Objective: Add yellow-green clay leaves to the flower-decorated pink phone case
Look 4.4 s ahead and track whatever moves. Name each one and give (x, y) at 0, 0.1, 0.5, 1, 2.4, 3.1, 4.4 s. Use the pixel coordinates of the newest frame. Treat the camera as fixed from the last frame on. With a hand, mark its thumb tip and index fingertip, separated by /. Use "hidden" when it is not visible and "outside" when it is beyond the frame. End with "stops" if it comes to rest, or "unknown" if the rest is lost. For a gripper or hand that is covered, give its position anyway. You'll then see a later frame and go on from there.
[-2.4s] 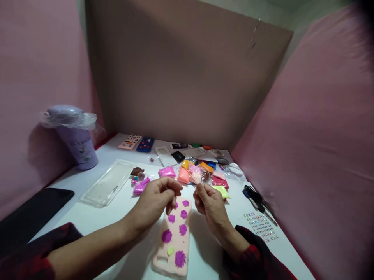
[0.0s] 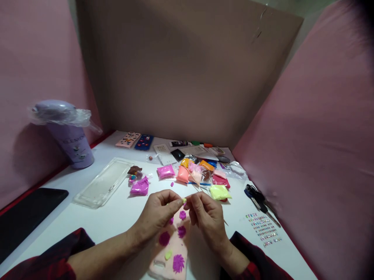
right hand: (191, 197)/(187, 206) (189, 198)/(188, 205) (188, 199)/(188, 207) (187, 200)/(187, 207) (186, 205)/(182, 204) (187, 204)/(182, 202) (187, 200)/(187, 207)

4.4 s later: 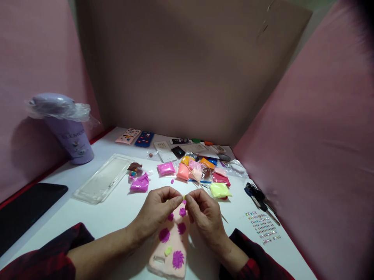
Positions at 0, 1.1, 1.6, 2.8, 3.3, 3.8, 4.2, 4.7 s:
right hand: (187, 197)/(187, 204) (188, 196)/(186, 202) (188, 198)/(186, 205) (187, 209)/(179, 200) stops

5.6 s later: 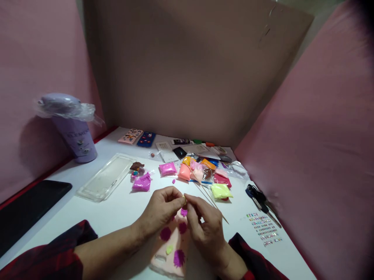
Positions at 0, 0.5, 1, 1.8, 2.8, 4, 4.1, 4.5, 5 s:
right hand: (190, 207)/(183, 198) (187, 201)/(186, 206) (186, 200)/(185, 208) (189, 198)/(186, 206) (189, 197)/(187, 205) (189, 197)/(188, 205) (189, 197)/(188, 205) (187, 197)/(186, 205) (187, 199)/(187, 208)

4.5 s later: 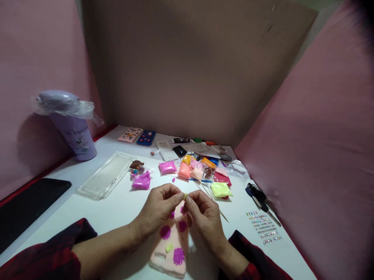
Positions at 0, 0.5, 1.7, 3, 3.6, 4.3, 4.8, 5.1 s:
small yellow-green clay piece: (185, 197) (184, 198) (186, 197) (184, 195) (186, 200) (189, 206) (186, 204) (187, 203)
bag of yellow-green clay: (221, 190) (221, 190) (221, 190) (221, 190) (221, 190) (218, 183) (219, 182) (221, 186)
left hand: (185, 192)/(180, 200) (185, 191)/(179, 200) (188, 195)/(183, 199) (185, 193)/(182, 199) (182, 188)/(176, 196) (190, 206)/(187, 210) (190, 201)/(185, 205) (190, 201)/(184, 205)
right hand: (187, 196)/(186, 204) (187, 198)/(186, 206) (187, 197)/(186, 205) (194, 192)/(191, 194) (231, 194)/(230, 199) (225, 188)/(222, 186) (230, 196)/(226, 198) (234, 200)/(230, 201)

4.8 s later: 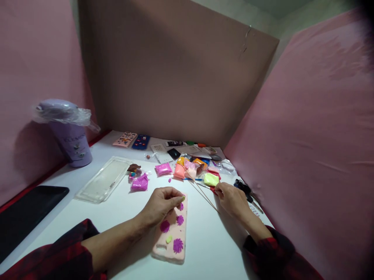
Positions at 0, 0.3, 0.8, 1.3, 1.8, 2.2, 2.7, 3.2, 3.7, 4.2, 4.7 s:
small yellow-green clay piece: (183, 199) (184, 198) (182, 195) (175, 181) (181, 172) stops
small red-handled scissors: (213, 190) (216, 194) (230, 204) (222, 187) (189, 187) (189, 188) (187, 189) (187, 189) (187, 189) (189, 187) (192, 187)
bag of yellow-green clay: (211, 180) (213, 183) (219, 188) (220, 181) stops
left hand: (186, 196)/(182, 201) (187, 196)/(182, 200) (184, 193)/(180, 198) (178, 179)/(174, 183) (183, 171)/(180, 176) (183, 170)/(181, 175) (182, 173)/(178, 178) stops
right hand: (221, 191)/(218, 194) (225, 195)/(221, 196) (239, 208)/(231, 204) (221, 190)/(219, 187) (192, 191)/(190, 184) (193, 193)/(190, 185) (191, 195)/(187, 187) (191, 196)/(187, 189) (191, 195)/(187, 189) (191, 193)/(188, 189) (193, 191)/(191, 187)

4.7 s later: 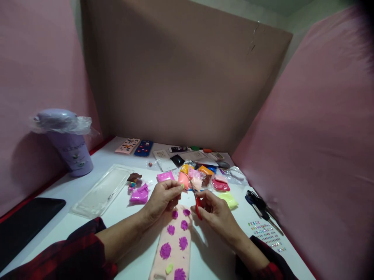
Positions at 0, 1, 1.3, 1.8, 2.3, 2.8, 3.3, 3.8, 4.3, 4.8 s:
small yellow-green clay piece: (184, 186) (192, 200) (194, 205) (194, 207) (194, 213) (195, 206) (194, 206) (189, 197) (188, 195) (183, 190)
small red-handled scissors: (197, 201) (207, 196) (207, 197) (214, 196) (208, 214) (209, 208) (208, 208) (206, 205) (217, 192) (225, 202)
left hand: (185, 186)/(182, 192) (193, 200)/(187, 205) (193, 205)/(188, 212) (195, 209)/(190, 213) (193, 216)/(190, 218) (196, 211)/(193, 210) (198, 209)/(191, 211) (191, 197)/(185, 200) (191, 194)/(183, 198) (186, 189)/(180, 193)
right hand: (198, 207)/(195, 201) (204, 197)/(203, 193) (207, 200)/(204, 190) (204, 201)/(202, 187) (198, 213)/(195, 209) (198, 203)/(198, 198) (197, 205)/(197, 199) (210, 192)/(202, 185) (214, 192)/(209, 185) (208, 195)/(200, 192)

